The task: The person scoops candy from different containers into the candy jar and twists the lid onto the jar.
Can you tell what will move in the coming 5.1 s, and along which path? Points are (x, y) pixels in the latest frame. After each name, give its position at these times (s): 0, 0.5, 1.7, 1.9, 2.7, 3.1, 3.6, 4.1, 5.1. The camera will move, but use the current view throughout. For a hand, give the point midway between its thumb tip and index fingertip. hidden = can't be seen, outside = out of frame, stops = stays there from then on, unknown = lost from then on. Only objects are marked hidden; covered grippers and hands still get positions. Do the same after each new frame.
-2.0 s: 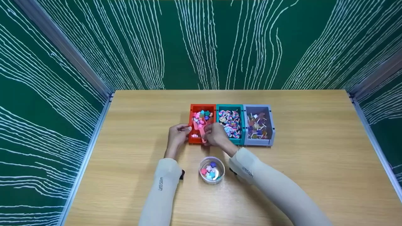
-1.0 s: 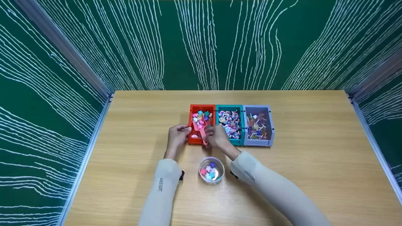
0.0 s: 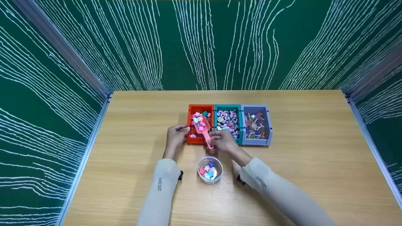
pink plastic scoop: (203, 130) (206, 131) (213, 138) (215, 141) (222, 152) (224, 158) (227, 162) (228, 166) (228, 173)
scoopful of pink and white star candies: (200, 124) (201, 124) (208, 131) (209, 133) (216, 145) (218, 150) (221, 154) (221, 159) (219, 165)
left hand: (197, 126) (197, 126) (196, 126) (197, 126) (197, 126) (195, 127) (208, 144) (215, 164) (218, 168)
right hand: (217, 138) (219, 139) (229, 148) (231, 151) (240, 162) (241, 169) (245, 172) (247, 177) (247, 182)

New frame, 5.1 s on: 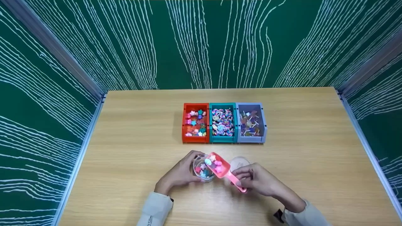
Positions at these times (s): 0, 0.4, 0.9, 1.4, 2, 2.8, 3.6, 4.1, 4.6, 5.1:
pink plastic scoop: (224, 170) (223, 170) (222, 171) (222, 171) (221, 171) (220, 169) (223, 153) (221, 146) (215, 142) (213, 140)
scoopful of pink and white star candies: (215, 163) (214, 165) (213, 165) (213, 166) (212, 166) (202, 167) hidden hidden hidden hidden
left hand: (214, 166) (213, 165) (213, 165) (214, 165) (214, 165) (214, 166) (211, 158) (191, 128) (191, 122) (192, 123)
right hand: (243, 179) (241, 178) (240, 177) (239, 176) (239, 176) (239, 175) (241, 162) (237, 156) (231, 150) (228, 149)

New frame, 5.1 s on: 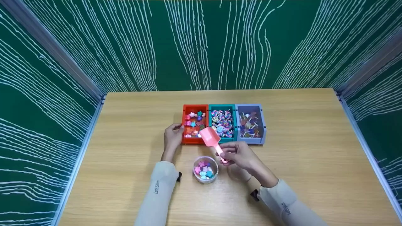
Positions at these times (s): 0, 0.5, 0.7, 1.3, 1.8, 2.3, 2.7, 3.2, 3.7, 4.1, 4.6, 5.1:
pink plastic scoop: (212, 141) (211, 140) (209, 139) (206, 138) (201, 138) (198, 136) (198, 135) (195, 132) (194, 130) (194, 130) (195, 131) (197, 131)
right hand: (228, 150) (226, 148) (224, 147) (220, 144) (212, 141) (209, 134) (208, 133) (205, 133) (205, 132) (207, 134) (208, 136) (210, 137)

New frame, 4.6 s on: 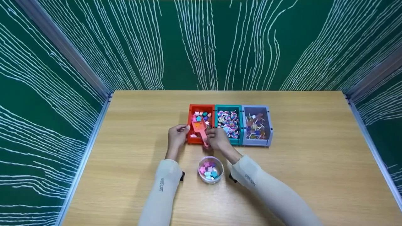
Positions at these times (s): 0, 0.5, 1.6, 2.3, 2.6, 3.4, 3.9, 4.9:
pink plastic scoop: (201, 131) (203, 131) (207, 131) (213, 139) (217, 142) (224, 151) (227, 159) (229, 169)
scoopful of orange, teal and pink star candies: (198, 125) (199, 125) (203, 125) (209, 133) (213, 136) (219, 145) (221, 153) (221, 164)
left hand: (197, 125) (197, 125) (197, 126) (197, 126) (196, 128) (213, 156) (218, 166) (219, 168)
right hand: (213, 136) (216, 138) (221, 140) (230, 149) (234, 152) (241, 162) (244, 168) (248, 176)

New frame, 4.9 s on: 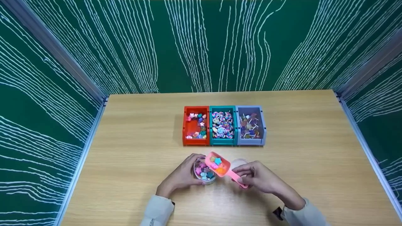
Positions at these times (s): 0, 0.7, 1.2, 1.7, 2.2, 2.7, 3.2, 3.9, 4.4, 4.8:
pink plastic scoop: (224, 168) (223, 170) (221, 170) (221, 169) (222, 168) (223, 167) (226, 157) (232, 151) (231, 147) (231, 143)
scoopful of orange, teal and pink star candies: (217, 164) (216, 167) (214, 167) (214, 167) (202, 168) hidden hidden hidden hidden hidden
left hand: (215, 168) (214, 168) (215, 168) (214, 168) (214, 167) (214, 168) (214, 168) (206, 146) (191, 130) (192, 127)
right hand: (243, 175) (242, 176) (240, 175) (239, 173) (238, 175) (239, 173) (244, 165) (248, 158) (247, 155) (246, 152)

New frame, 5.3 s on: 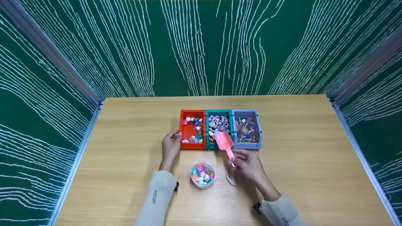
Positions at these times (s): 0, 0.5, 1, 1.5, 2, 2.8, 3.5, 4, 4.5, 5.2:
pink plastic scoop: (226, 146) (226, 144) (225, 145) (223, 144) (221, 142) (220, 140) (219, 136) (219, 136) (219, 134) (222, 133)
right hand: (240, 154) (241, 152) (238, 148) (236, 146) (233, 143) (233, 141) (230, 139) (231, 139) (232, 137) (235, 135)

